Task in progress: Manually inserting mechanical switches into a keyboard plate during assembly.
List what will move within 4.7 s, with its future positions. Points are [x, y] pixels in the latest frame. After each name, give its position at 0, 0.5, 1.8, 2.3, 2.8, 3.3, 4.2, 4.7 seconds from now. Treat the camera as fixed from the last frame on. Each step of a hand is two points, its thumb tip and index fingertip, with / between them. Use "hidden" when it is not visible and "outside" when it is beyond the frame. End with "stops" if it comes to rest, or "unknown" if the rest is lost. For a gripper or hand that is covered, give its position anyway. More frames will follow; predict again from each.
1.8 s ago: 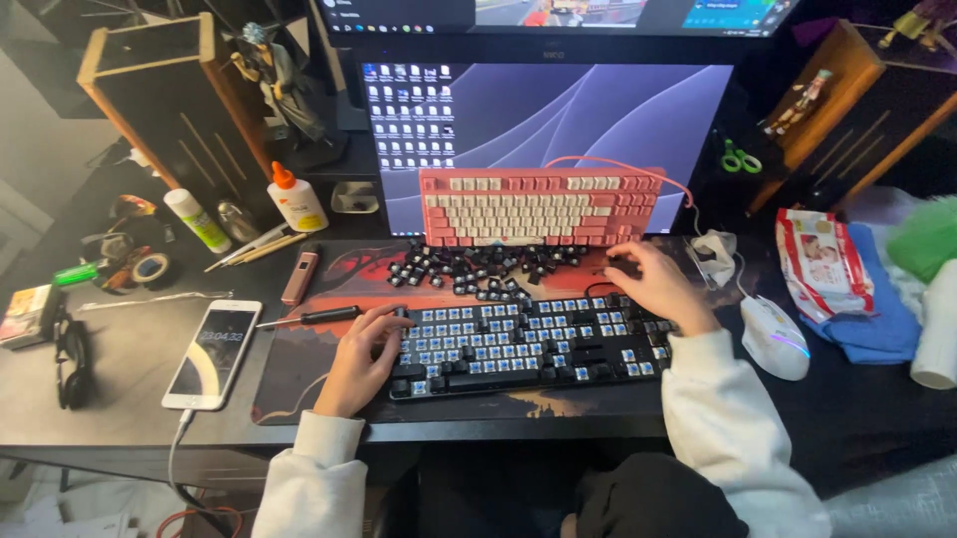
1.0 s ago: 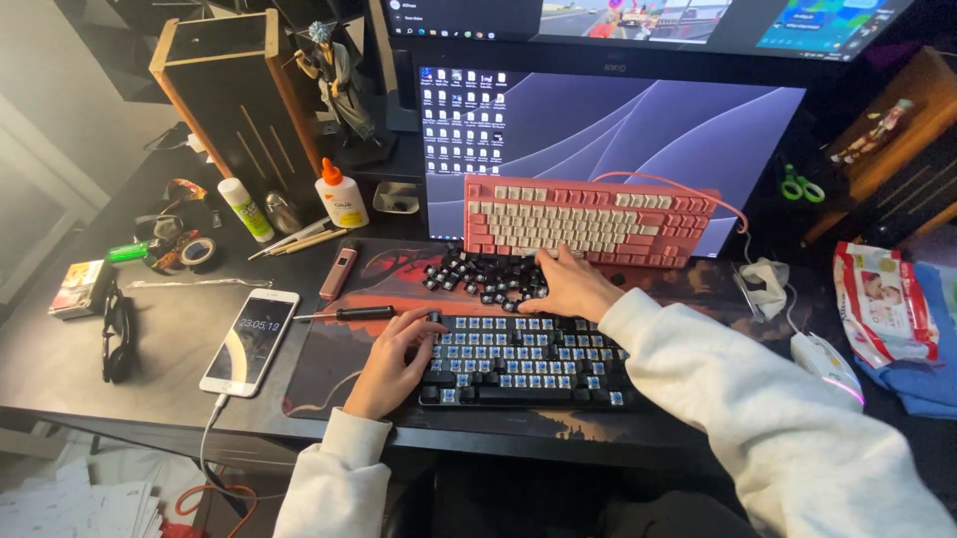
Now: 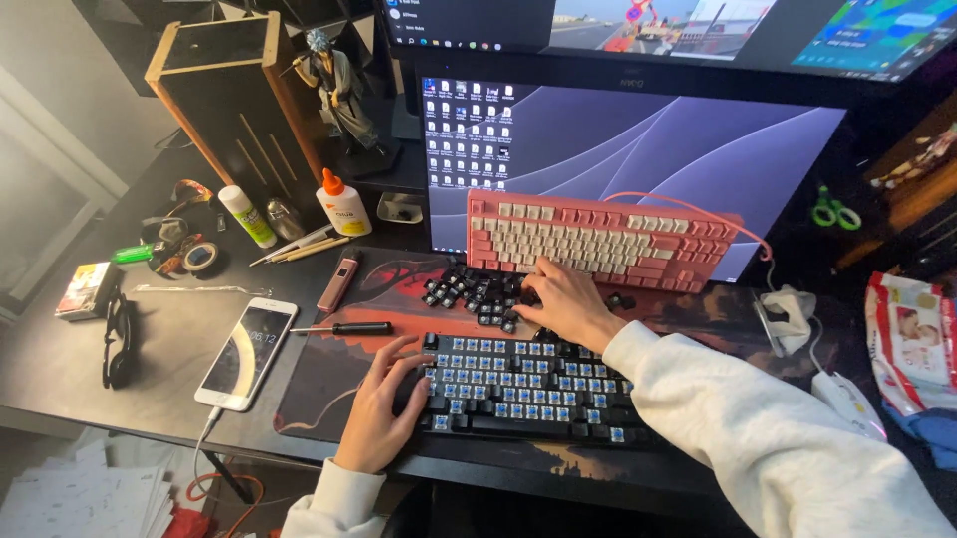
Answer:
left hand: [427, 381]/[431, 360] [463, 422]/[445, 366] [472, 431]/[460, 367] stops
right hand: [516, 310]/[529, 290] [533, 318]/[527, 309] [550, 399]/[548, 387] [565, 404]/[569, 384] [557, 402]/[564, 385] [557, 405]/[563, 389] [549, 411]/[558, 404] [545, 408]/[557, 408]

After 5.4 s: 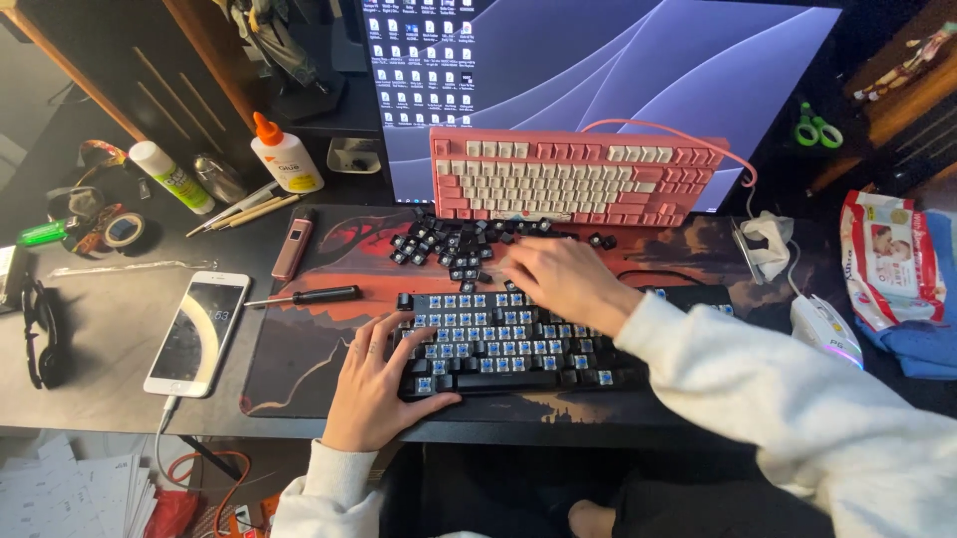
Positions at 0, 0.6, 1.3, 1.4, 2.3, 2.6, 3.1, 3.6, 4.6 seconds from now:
black keycap: hidden [482, 283] [537, 272] [559, 266] [642, 308] stops
right hand: [507, 274]/[516, 275] [487, 290]/[475, 281] [538, 296]/[524, 273] [571, 284]/[554, 265] [645, 317]/[637, 304] [642, 317]/[641, 304] [643, 322]/[640, 311] [640, 321]/[652, 313] [642, 318]/[642, 307]

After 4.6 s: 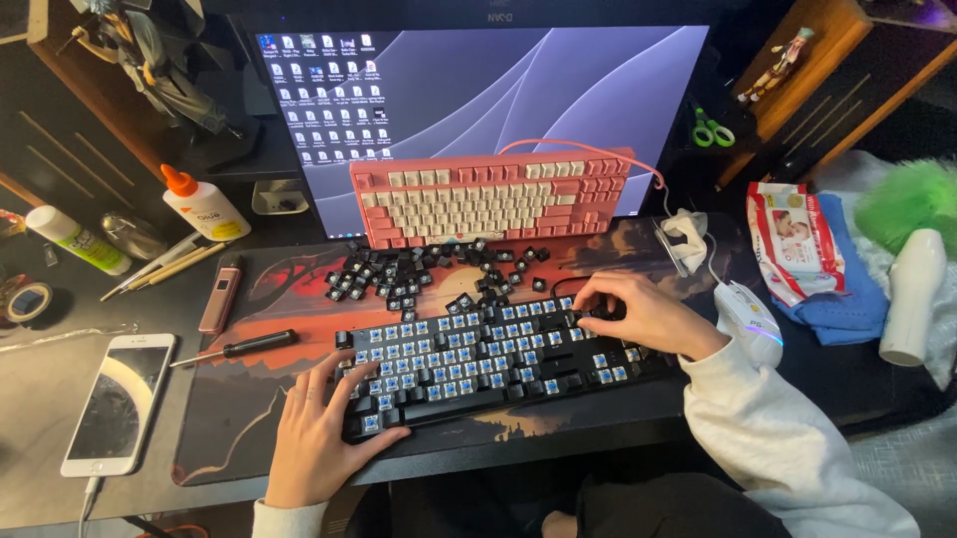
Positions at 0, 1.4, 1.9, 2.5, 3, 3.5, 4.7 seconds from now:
black mechanical keyboard with exposed blue switches: [502, 356] [502, 356] [502, 356] [502, 356] [502, 356] [502, 356] [511, 380]
black keycap: hidden hidden [487, 301] [487, 315] [503, 324] [502, 330] hidden
left hand: [404, 429]/[372, 361] [405, 428]/[373, 362] [407, 429]/[373, 364] [407, 429]/[374, 362] [408, 430]/[375, 363] [407, 430]/[374, 364] [405, 465]/[375, 395]
right hand: [579, 324]/[578, 313] [528, 294]/[538, 279] [498, 295]/[472, 294] [488, 325]/[479, 302] [507, 335]/[496, 321] [501, 344]/[498, 326] [499, 313]/[504, 298]

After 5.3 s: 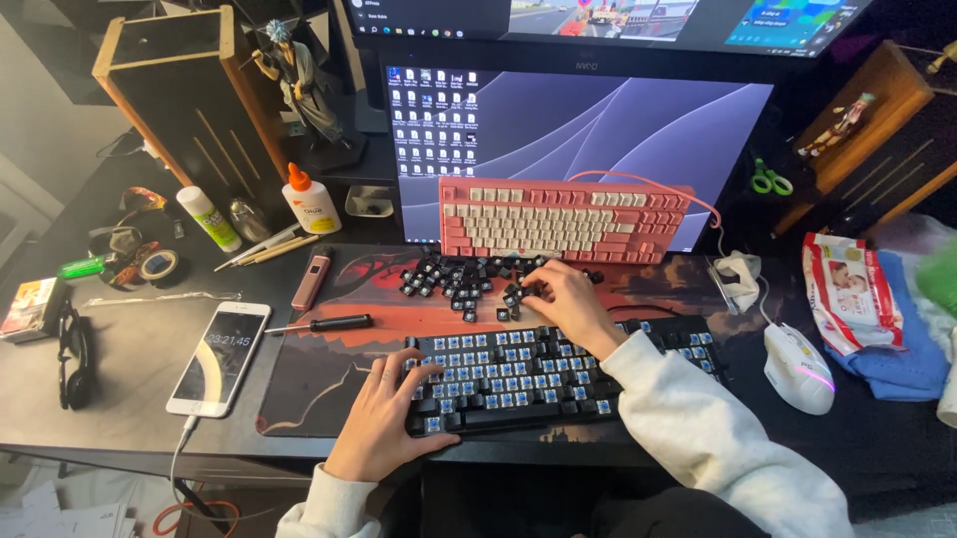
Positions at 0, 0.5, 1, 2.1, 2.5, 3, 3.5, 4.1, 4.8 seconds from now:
black keycap: [528, 290] [516, 294] [470, 354] [463, 382] [462, 389] [530, 355] [704, 332] [692, 333] [687, 335]
left hand: [457, 437]/[441, 370] [460, 428]/[442, 363] [458, 388]/[457, 366] [463, 392]/[453, 384] [461, 395]/[452, 395] [395, 386]/[427, 410] [382, 369]/[412, 399] [394, 367]/[418, 404] [394, 368]/[419, 405]
right hand: [524, 302]/[523, 286] [517, 307]/[523, 299] [473, 367]/[463, 350] [481, 362]/[467, 361] [469, 409]/[452, 380] [532, 370]/[524, 346] [704, 345]/[699, 322] [694, 341]/[685, 329] [690, 342]/[691, 336]

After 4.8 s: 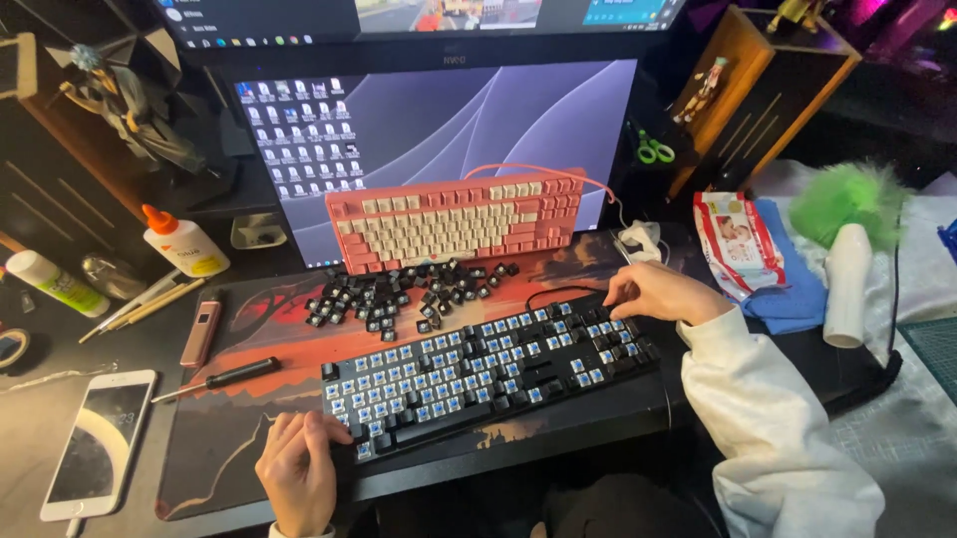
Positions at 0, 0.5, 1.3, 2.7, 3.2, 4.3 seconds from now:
black keycap: hidden hidden [523, 276] [561, 309] hidden hidden
right hand: [610, 318]/[610, 311] [506, 287]/[514, 262] [520, 289]/[517, 272] [569, 315]/[567, 305] [487, 296]/[471, 285] [522, 303]/[513, 289]

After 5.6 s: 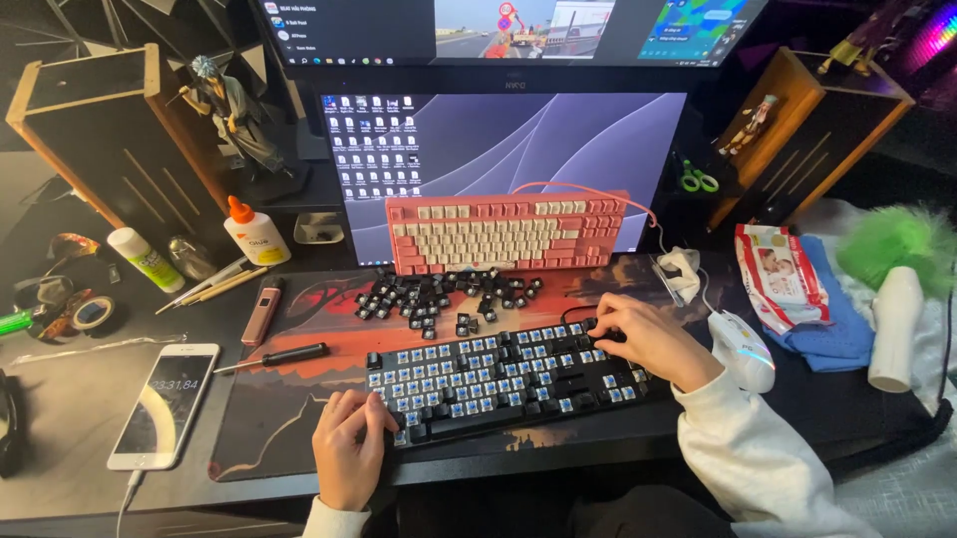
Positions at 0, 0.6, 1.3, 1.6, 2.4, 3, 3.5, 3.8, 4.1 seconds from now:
black keycap: hidden hidden hidden [488, 284] [512, 296] [533, 330] [555, 361] stops
right hand: [597, 344]/[599, 343] [522, 296]/[497, 290] [487, 299]/[476, 278] [491, 286]/[484, 280] [525, 303]/[505, 291] [534, 339]/[527, 326] [555, 369]/[556, 359] [559, 371]/[552, 360] [556, 378]/[550, 361]

